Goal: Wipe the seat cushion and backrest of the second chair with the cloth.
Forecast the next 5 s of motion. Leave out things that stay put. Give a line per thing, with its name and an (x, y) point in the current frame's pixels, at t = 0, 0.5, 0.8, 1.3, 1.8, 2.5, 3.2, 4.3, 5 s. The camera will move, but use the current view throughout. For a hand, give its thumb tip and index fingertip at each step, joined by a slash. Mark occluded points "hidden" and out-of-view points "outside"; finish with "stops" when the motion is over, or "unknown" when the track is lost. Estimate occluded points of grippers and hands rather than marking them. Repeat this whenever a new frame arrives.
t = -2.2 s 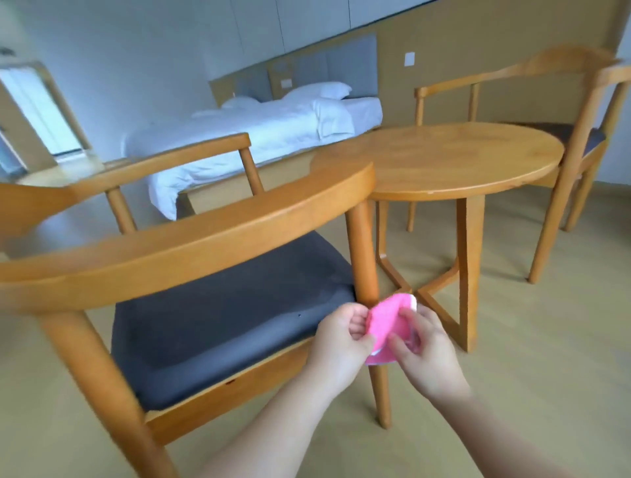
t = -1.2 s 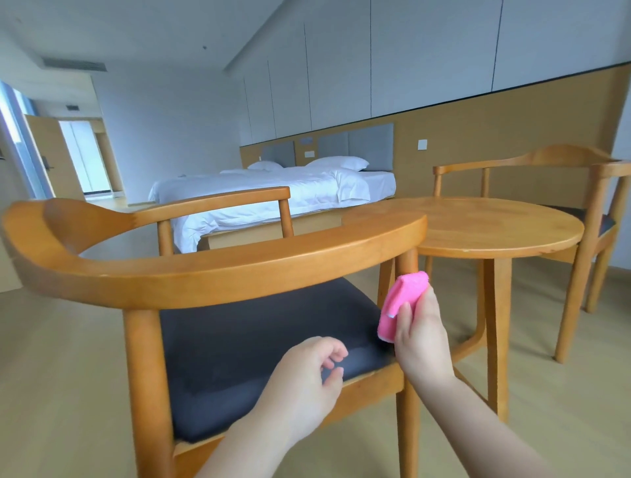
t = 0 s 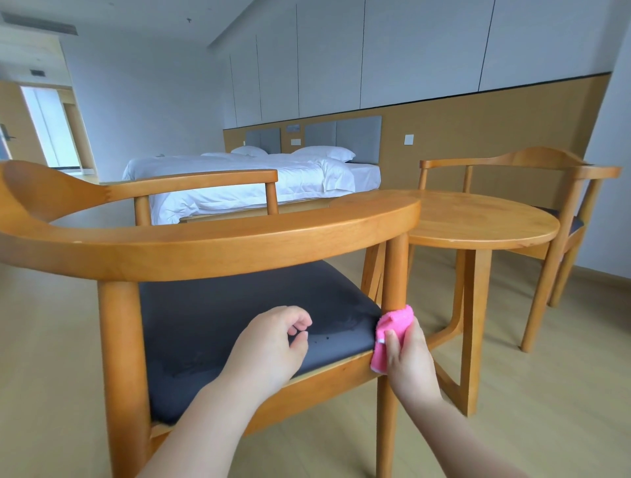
pink cloth: (391, 335) (390, 256) (393, 329) (370, 369) (270, 404) (272, 408) (311, 394) (147, 369) (148, 415)
left hand: (302, 327)/(314, 319) (296, 328)/(309, 320) (294, 332)/(307, 324) (268, 364)/(283, 361) outside (82, 473)/outside (89, 471)/outside outside outside
right hand: (389, 326)/(397, 317) (390, 241)/(395, 244) (389, 327)/(405, 306) (349, 380)/(381, 355) (241, 435)/(265, 396) (271, 443)/(262, 396) (282, 419)/(312, 385) (135, 418)/(103, 382) outside/(121, 459)

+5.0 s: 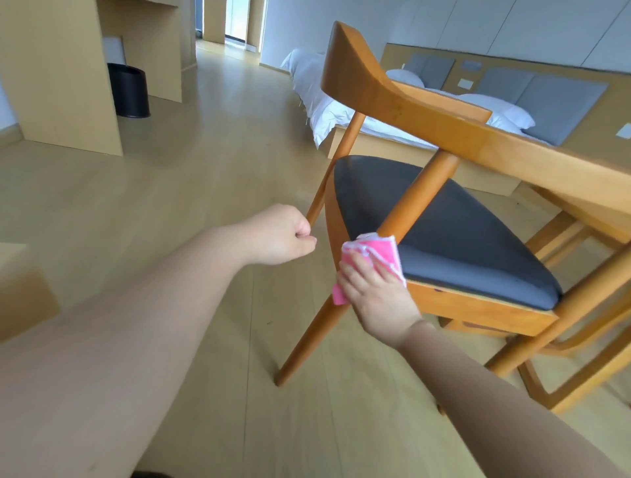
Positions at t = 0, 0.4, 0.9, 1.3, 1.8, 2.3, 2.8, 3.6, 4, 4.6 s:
pink cloth: (369, 262) (381, 303) (603, 373) outside hidden outside outside outside outside outside
left hand: (313, 235)/(288, 251) (367, 263)/(339, 266) (581, 343)/(603, 339) outside unknown
right hand: (359, 304)/(345, 278) (383, 338)/(363, 323) (603, 348)/(591, 354) outside unknown

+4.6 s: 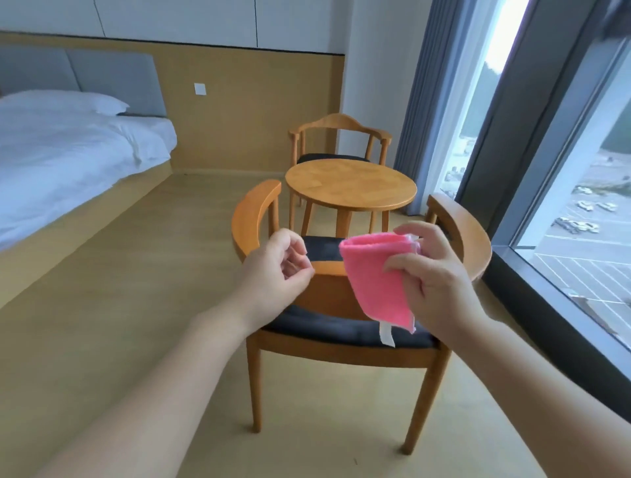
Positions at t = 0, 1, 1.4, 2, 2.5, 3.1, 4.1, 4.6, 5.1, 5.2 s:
pink cloth: (380, 279) (307, 284) (249, 264) (327, 294) (446, 298) (405, 302) (247, 302) (258, 333) (292, 341) (306, 344)
left hand: (315, 268)/(310, 258) (240, 366)/(237, 362) (215, 373)/(214, 370) (286, 382)/(286, 379) (335, 371)/(341, 367) (282, 368)/(287, 364) (217, 378)/(219, 373) (228, 387)/(232, 385) (256, 395)/(259, 396) (266, 396)/(270, 397)
right hand: (393, 269)/(384, 266) (307, 303)/(296, 272) (250, 281)/(232, 255) (323, 311)/(323, 275) (439, 304)/(468, 281) (386, 311)/(404, 285) (251, 320)/(237, 297) (273, 350)/(248, 340) (307, 360)/(283, 348) (320, 362)/(296, 352)

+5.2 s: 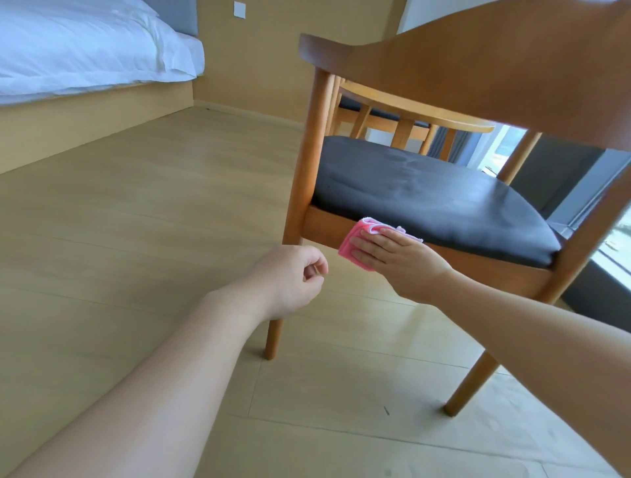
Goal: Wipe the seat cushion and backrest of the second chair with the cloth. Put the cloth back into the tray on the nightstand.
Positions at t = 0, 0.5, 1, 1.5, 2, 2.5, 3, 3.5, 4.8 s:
pink cloth: (369, 239) (478, 272) (533, 286) (464, 268) (329, 224) (365, 240) (524, 283) (471, 296) hidden
left hand: (322, 274)/(329, 274) (404, 305)/(408, 304) (415, 315)/(423, 316) (351, 297)/(358, 301) (288, 285)/(291, 288) (344, 292)/(349, 293) (442, 315)/(448, 316) (416, 291)/(425, 284) unknown
right hand: (383, 269)/(354, 245) (502, 297)/(464, 276) (559, 313)/(523, 288) (479, 296)/(451, 272) (340, 255)/(314, 226) (379, 270)/(351, 243) (543, 321)/(505, 288) (484, 292)/(472, 309) unknown

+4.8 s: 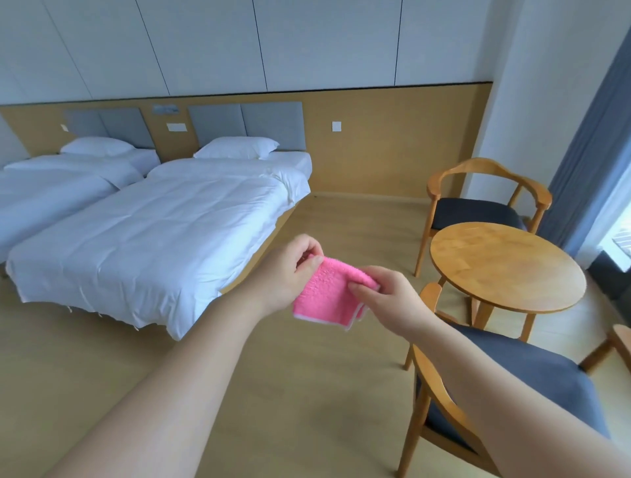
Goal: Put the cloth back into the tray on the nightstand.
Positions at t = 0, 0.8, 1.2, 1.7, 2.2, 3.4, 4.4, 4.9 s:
pink cloth: (332, 293) (324, 198) (348, 184) (390, 188) (383, 224) (389, 353) (409, 399) (417, 405)
left hand: (319, 258)/(322, 261) (311, 190)/(311, 189) (340, 176)/(341, 172) (387, 183)/(394, 181) (390, 218)/(398, 217) (398, 339)/(394, 334) (410, 375)/(405, 373) (401, 354)/(400, 356)
right hand: (355, 286)/(354, 294) (337, 190)/(338, 191) (360, 183)/(362, 182) (398, 192)/(409, 191) (384, 224)/(390, 225) (391, 374)/(383, 367) (405, 409)/(416, 416) (414, 398)/(423, 405)

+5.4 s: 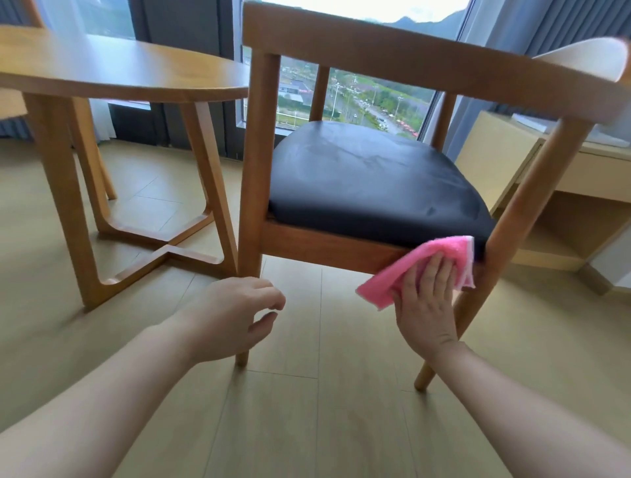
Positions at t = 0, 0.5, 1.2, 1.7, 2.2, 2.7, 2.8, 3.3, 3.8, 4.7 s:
pink cloth: (420, 269) (342, 258) (326, 250) (444, 274) (441, 269) (373, 257) (346, 251) (295, 242) (270, 127) (252, 240)
left hand: (278, 317)/(288, 312) (259, 314)/(270, 308) (289, 316)/(293, 319) (355, 331)/(359, 332) (346, 336)/(352, 337) (272, 324)/(276, 331) (255, 317)/(259, 322) (184, 304)/(192, 307) (204, 272)/(214, 274) (156, 277)/(168, 275)
right hand: (401, 288)/(422, 252) (349, 284)/(327, 246) (343, 275)/(305, 255) (469, 293)/(431, 267) (459, 292)/(419, 264) (389, 271)/(348, 254) (362, 266)/(321, 249) (310, 261)/(267, 234) (291, 143)/(248, 105) (266, 252)/(242, 227)

